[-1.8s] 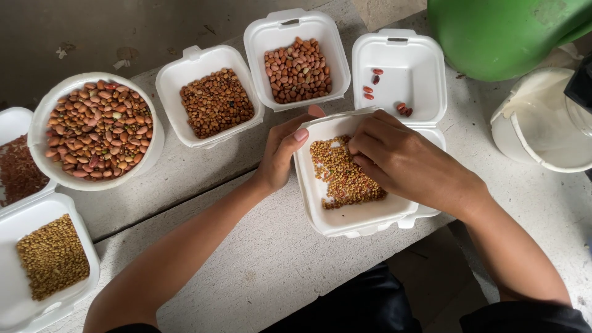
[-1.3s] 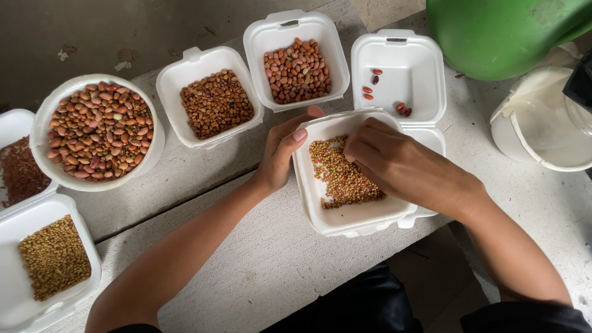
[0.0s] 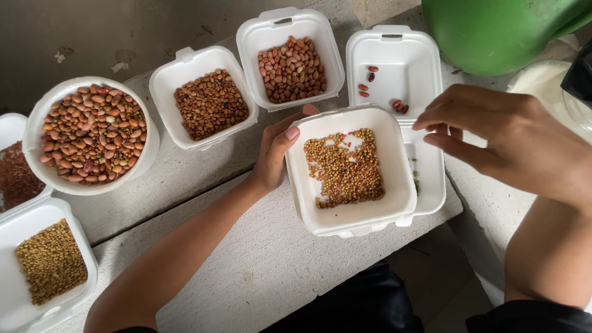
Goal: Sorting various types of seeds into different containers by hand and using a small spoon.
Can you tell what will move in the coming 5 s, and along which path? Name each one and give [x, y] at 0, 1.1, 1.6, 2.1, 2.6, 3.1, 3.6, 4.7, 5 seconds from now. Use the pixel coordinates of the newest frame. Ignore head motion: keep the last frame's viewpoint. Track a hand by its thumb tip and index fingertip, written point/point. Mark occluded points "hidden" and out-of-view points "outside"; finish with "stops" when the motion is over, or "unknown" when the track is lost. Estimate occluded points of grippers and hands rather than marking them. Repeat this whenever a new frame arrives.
right hand: [429, 140]/[418, 128] [369, 152]/[375, 154] [374, 157]/[372, 156] [439, 163]/[433, 159] [351, 192]/[329, 178] [340, 181]/[336, 175] [351, 170]/[337, 166] [378, 160]/[366, 141] [434, 156]/[422, 144]

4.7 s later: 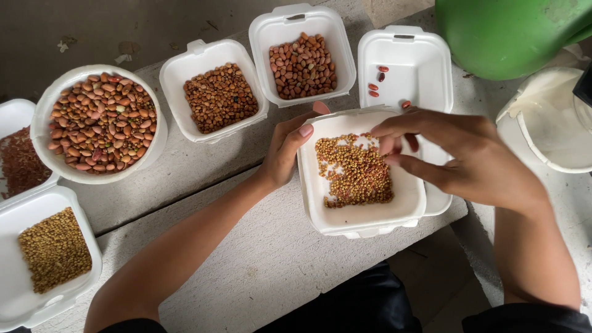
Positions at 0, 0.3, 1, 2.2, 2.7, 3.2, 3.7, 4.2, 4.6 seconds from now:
right hand: [390, 159]/[379, 139] [445, 157]/[434, 145] [381, 180]/[355, 165] [357, 164]/[358, 164] [356, 168]/[354, 164] [353, 168]/[358, 165] [382, 178]/[382, 171] [422, 159]/[430, 152] [384, 171]/[379, 167]

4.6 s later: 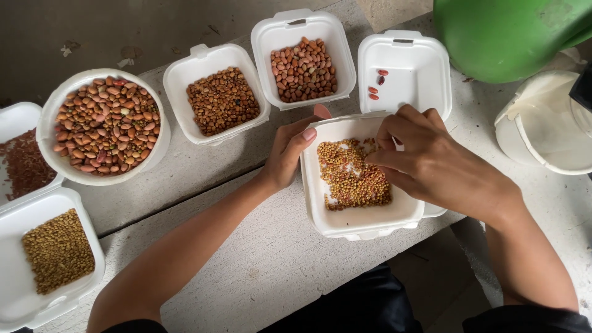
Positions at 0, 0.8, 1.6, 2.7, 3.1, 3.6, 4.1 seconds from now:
right hand: [383, 172]/[379, 168] [374, 156]/[379, 167] [417, 160]/[419, 149] [362, 182]/[356, 173] [352, 165]/[355, 161] [349, 174]/[361, 174] [348, 176]/[353, 175]

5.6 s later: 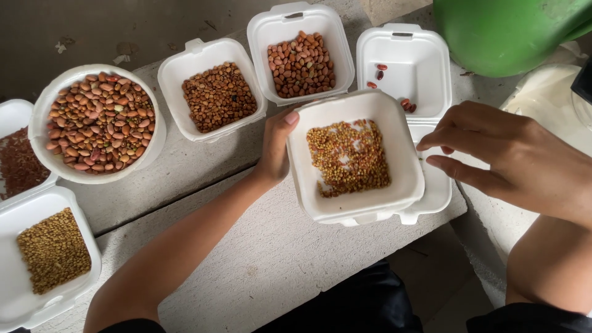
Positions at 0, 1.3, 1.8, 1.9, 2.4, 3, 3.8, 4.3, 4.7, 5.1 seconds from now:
white foam tray of mixed yellow and red seeds: [355, 156] [369, 100] [319, 155] [296, 170] [223, 225] [183, 208] [160, 212] [163, 210] [153, 216] [164, 200]
open foam clamshell with red rice and yellow seeds: [26, 198] [26, 198] [26, 198] [26, 198] [26, 198] [26, 198] [26, 198] [82, 161] [62, 187] [105, 205]
left hand: [294, 116]/[324, 128] [312, 137]/[304, 98] [218, 205]/[234, 158] [188, 216]/[211, 167] [173, 242]/[171, 190] [115, 232]/[132, 197] [65, 244]/[120, 185] [75, 250]/[127, 187] [43, 263]/[100, 182] [60, 250]/[117, 181]
right hand: [433, 165]/[419, 148] [418, 112]/[411, 78] [367, 147]/[348, 116] [343, 158]/[319, 132] [257, 192]/[228, 178] [217, 190]/[201, 135] [262, 166]/[246, 155] [294, 162]/[280, 146] [256, 201]/[232, 177] [266, 216]/[236, 193]

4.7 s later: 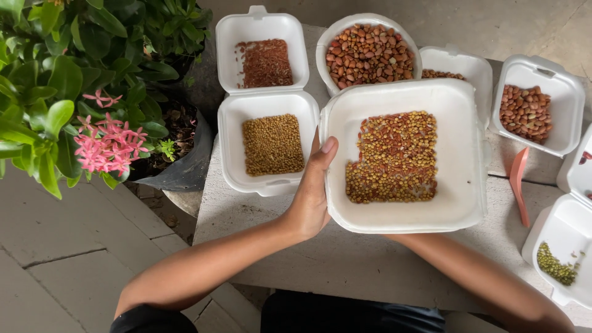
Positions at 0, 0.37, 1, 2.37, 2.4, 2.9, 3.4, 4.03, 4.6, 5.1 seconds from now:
white foam tray of mixed yellow and red seeds: [401, 155] [397, 149] [378, 125] [435, 110] [434, 111] [413, 70] [333, 31] [361, 36] [366, 37] [367, 42]
open foam clamshell with red rice and yellow seeds: [266, 93] [285, 124] [413, 190] [446, 179] stops
left hand: [331, 139]/[345, 107] [319, 138]/[350, 114] [318, 129]/[347, 100] [387, 98]/[413, 85] [387, 100]/[413, 86] [376, 88]/[381, 44] [299, 67]/[277, 15] [316, 59]/[311, 14] [320, 60]/[316, 11] [323, 62]/[319, 15]
right hand: [382, 194]/[378, 163] [383, 211]/[379, 178] [513, 218]/[481, 205] [534, 246]/[555, 245] [540, 248]/[553, 251] [576, 208]/outside [414, 137]/[412, 106] [412, 119]/[403, 107] stops

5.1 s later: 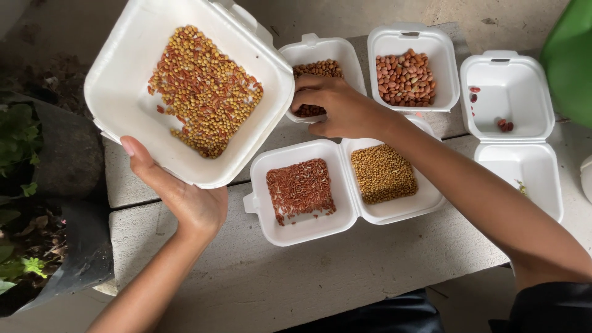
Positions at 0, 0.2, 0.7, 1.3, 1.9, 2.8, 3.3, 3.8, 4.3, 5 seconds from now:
white foam tray of mixed yellow and red seeds: [191, 90] [190, 88] [191, 91] [193, 90] [192, 91] [197, 92] [199, 93] [200, 92] [264, 113] [326, 142]
open foam clamshell with red beans and green mung beans: [512, 142] [512, 142] [512, 142] [512, 142] [519, 122] [510, 82] stops
small pink plastic spoon: [436, 145] [436, 145] [436, 145] [436, 145] [436, 145] [436, 145] [436, 145] [436, 145] [436, 145] [440, 123]
left hand: [125, 145]/[134, 80] [125, 143]/[133, 77] [128, 145]/[140, 80] [130, 144]/[143, 84] [129, 147]/[143, 86] [131, 144]/[153, 83] [134, 146]/[155, 84] [134, 145]/[158, 85] [195, 147]/[241, 107] [268, 154]/[280, 123]
right hand: [314, 124]/[294, 114] [332, 121]/[316, 100] [440, 109]/[395, 70] [461, 106]/[392, 55] [479, 119]/[470, 88] [466, 90]/[458, 50] [426, 105]/[404, 87] [422, 106]/[405, 88] [440, 103]/[428, 84] [441, 107]/[429, 102]

